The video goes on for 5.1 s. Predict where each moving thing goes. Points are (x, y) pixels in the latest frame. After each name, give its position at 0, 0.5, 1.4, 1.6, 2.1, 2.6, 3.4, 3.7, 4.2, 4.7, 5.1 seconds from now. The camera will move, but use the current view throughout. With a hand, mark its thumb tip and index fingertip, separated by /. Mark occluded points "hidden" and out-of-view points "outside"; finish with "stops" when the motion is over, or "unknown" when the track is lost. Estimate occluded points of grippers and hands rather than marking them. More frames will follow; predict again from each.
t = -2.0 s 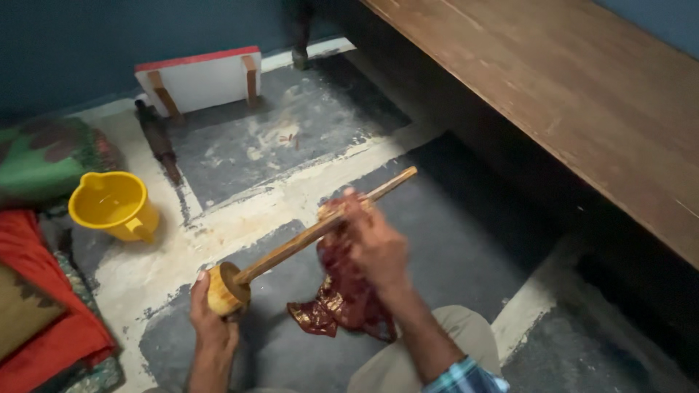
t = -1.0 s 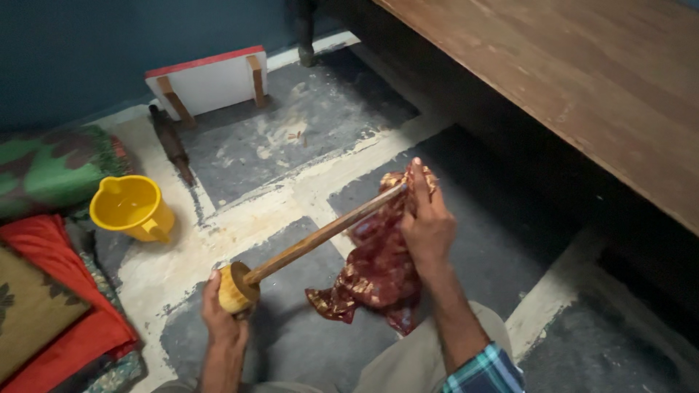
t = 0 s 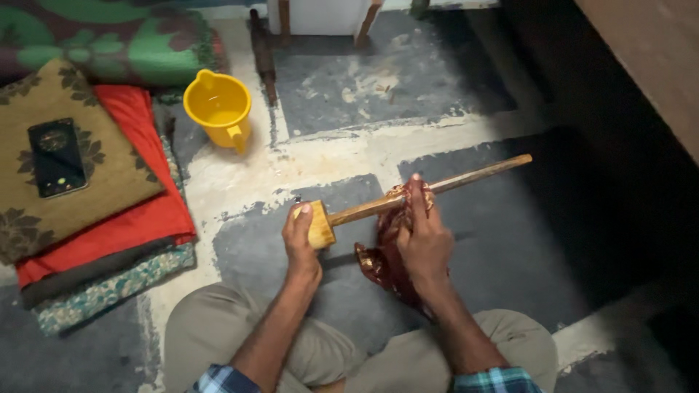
maroon patterned cloth: (395, 249) (408, 243) (387, 249) (412, 239) (401, 246) (400, 249) (410, 254) (407, 250) (415, 242) (395, 251) (395, 251)
left hand: (305, 208)/(315, 207) (310, 209)/(319, 206) (310, 205)/(321, 210) (311, 206)/(322, 212) (309, 204)/(319, 209) (303, 202)/(319, 212) (360, 225)/(333, 187) (351, 219)/(330, 194) (333, 211)/(321, 202) (328, 211)/(319, 201) (325, 210)/(320, 200)
right hand: (408, 214)/(415, 175) (351, 233)/(341, 204) (388, 209)/(387, 180) (360, 232)/(346, 204) (423, 197)/(422, 169) (413, 206)/(419, 178) (418, 211)/(420, 187) (417, 211)/(422, 183) (354, 235)/(345, 201) (381, 221)/(384, 194) (377, 219)/(370, 191)

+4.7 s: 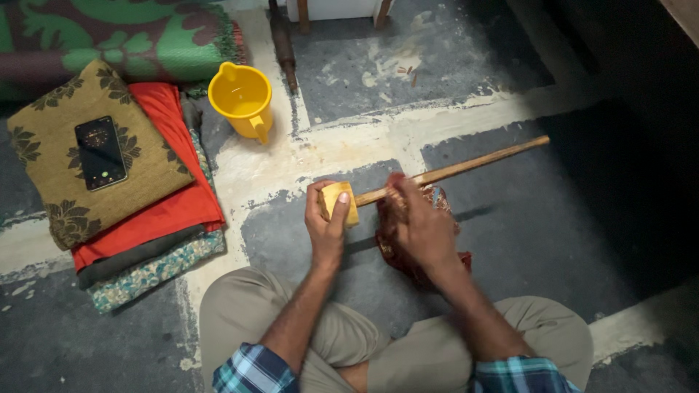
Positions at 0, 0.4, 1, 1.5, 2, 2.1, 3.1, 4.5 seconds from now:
long-handled wooden masher: (431, 177) (433, 173) (427, 171) (427, 177) (422, 174) (423, 174) (411, 177) (411, 175)
maroon patterned cloth: (413, 238) (412, 237) (427, 228) (423, 229) (408, 236) (402, 238) (411, 226) (457, 239)
left hand: (344, 197)/(336, 187) (341, 196)/(336, 187) (329, 196)/(327, 189) (333, 196)/(330, 188) (334, 198)/(329, 186) (335, 198)/(329, 186) (313, 193)/(313, 179) (303, 193)/(308, 172)
right hand: (399, 208)/(401, 179) (394, 204)/(387, 176) (375, 215)/(363, 185) (361, 228)/(353, 187) (422, 197)/(426, 161) (415, 203)/(409, 165) (399, 205)/(394, 169) (471, 190)/(472, 149)

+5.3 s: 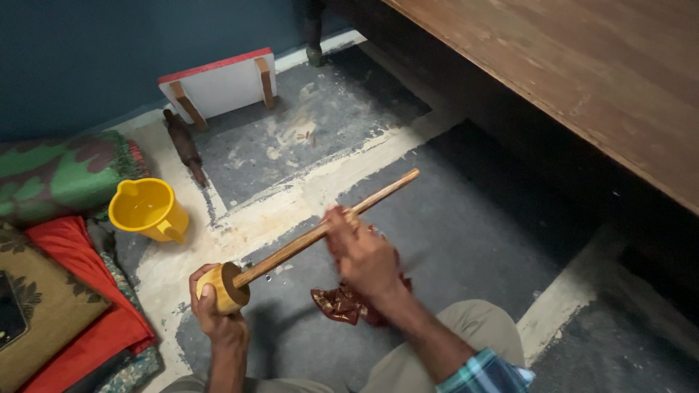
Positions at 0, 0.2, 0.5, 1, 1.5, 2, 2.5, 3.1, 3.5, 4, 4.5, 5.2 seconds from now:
long-handled wooden masher: (309, 237) (309, 238) (312, 241) (325, 236) (331, 228) (325, 215) (319, 220) (331, 228) (337, 235) (346, 229) (238, 181) (346, 168)
maroon patterned cloth: (352, 286) (350, 276) (385, 260) (352, 275) (333, 285) (329, 275) (316, 296) (350, 262) (392, 253) (383, 250) (329, 275) (327, 274)
left hand: (206, 288)/(211, 267) (205, 289)/(210, 266) (206, 290)/(213, 265) (219, 290)/(225, 268) (230, 278)/(247, 273) (230, 273)/(256, 276) (240, 272)/(265, 282) (231, 271)/(251, 274) (227, 272)/(246, 271) (241, 273)/(262, 270) (237, 274)/(280, 267) (248, 284)/(286, 268)
right hand: (345, 236)/(332, 207) (357, 230)/(342, 203) (417, 197)/(422, 164) (296, 275)/(278, 248) (344, 235)/(335, 204) (292, 279)/(264, 259) (314, 264)/(286, 238) (377, 207)/(364, 178) (434, 192)/(437, 162) (435, 191)/(441, 176) (338, 241)/(327, 234) (291, 293)/(292, 266)

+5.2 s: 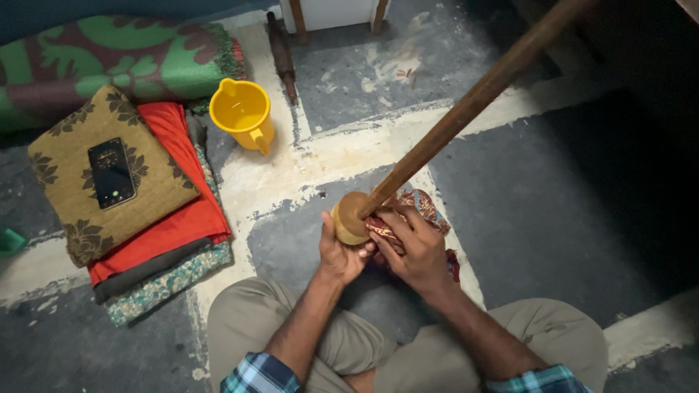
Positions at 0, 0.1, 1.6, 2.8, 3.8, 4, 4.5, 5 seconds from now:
long-handled wooden masher: (459, 116) (456, 118) (342, 129) (378, 136) (394, 136) (374, 138) (403, 132) (382, 122)
maroon patterned cloth: (415, 227) (410, 230) (394, 237) (401, 229) (407, 250) (402, 228) (404, 229) (395, 239)
left hand: (324, 212)/(362, 207) (320, 213)/(358, 207) (347, 211)/(376, 214) (343, 207)/(378, 216) (349, 207)/(385, 221) (345, 207)/(378, 217) (347, 208)/(378, 214) (354, 213)/(375, 204)
right hand: (373, 235)/(380, 209) (373, 239)/(386, 201) (388, 223)/(398, 195) (383, 256)/(372, 238) (402, 236)/(390, 220) (382, 263)/(369, 245) (385, 255)/(373, 237) (394, 236)/(383, 219)

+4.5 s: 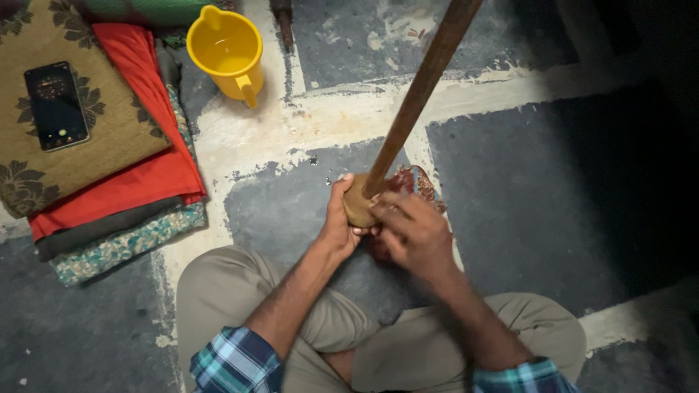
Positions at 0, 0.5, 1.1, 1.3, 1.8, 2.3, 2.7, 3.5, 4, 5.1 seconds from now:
long-handled wooden masher: (419, 95) (399, 81) (375, 75) (359, 71) (371, 73) (380, 76) (390, 77) (362, 78) (402, 77) (412, 84)
maroon patterned cloth: (410, 205) (401, 216) (410, 216) (427, 205) (422, 206) (422, 207) stops
left hand: (345, 175)/(377, 184) (353, 181)/(376, 173) (344, 175)/(379, 173) (341, 175)/(373, 169) (334, 176)/(365, 182) (331, 176)/(361, 178) stops
right hand: (384, 231)/(376, 211) (399, 212)/(391, 193) (403, 210)/(395, 191) (387, 222)/(380, 203) (383, 216)/(374, 196) (372, 234)/(364, 215) (389, 212)/(382, 195) (377, 229)/(370, 210) (371, 230)/(364, 212) (367, 232)/(357, 212)

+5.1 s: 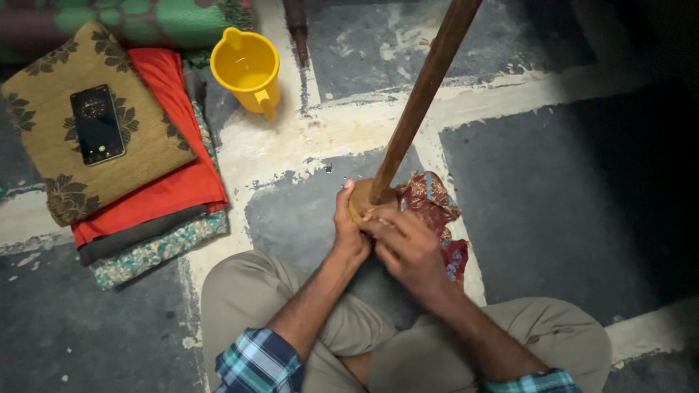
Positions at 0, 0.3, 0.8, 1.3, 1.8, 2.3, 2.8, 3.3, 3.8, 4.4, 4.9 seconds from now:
long-handled wooden masher: (423, 96) (403, 96) (413, 100) (366, 91) (353, 90) (384, 89) (379, 92) (386, 92) (380, 94) (387, 95) (350, 86)
left hand: (346, 182)/(377, 185) (347, 183)/(376, 184) (346, 184)/(378, 185) (351, 188)/(383, 170) (348, 193)/(373, 185) (342, 189)/(378, 187) (345, 187)/(376, 183) (350, 188)/(379, 187) (350, 188)/(378, 186) (349, 188)/(378, 187) (351, 189)/(391, 175)
right hand: (382, 238)/(371, 219) (406, 214)/(397, 198) (410, 215)/(404, 193) (403, 223)/(396, 205) (402, 218)/(396, 199) (379, 246)/(370, 229) (393, 230)/(384, 210) (403, 219)/(394, 205) (408, 213)/(400, 198) (405, 217)/(399, 200) (407, 225)/(401, 206)

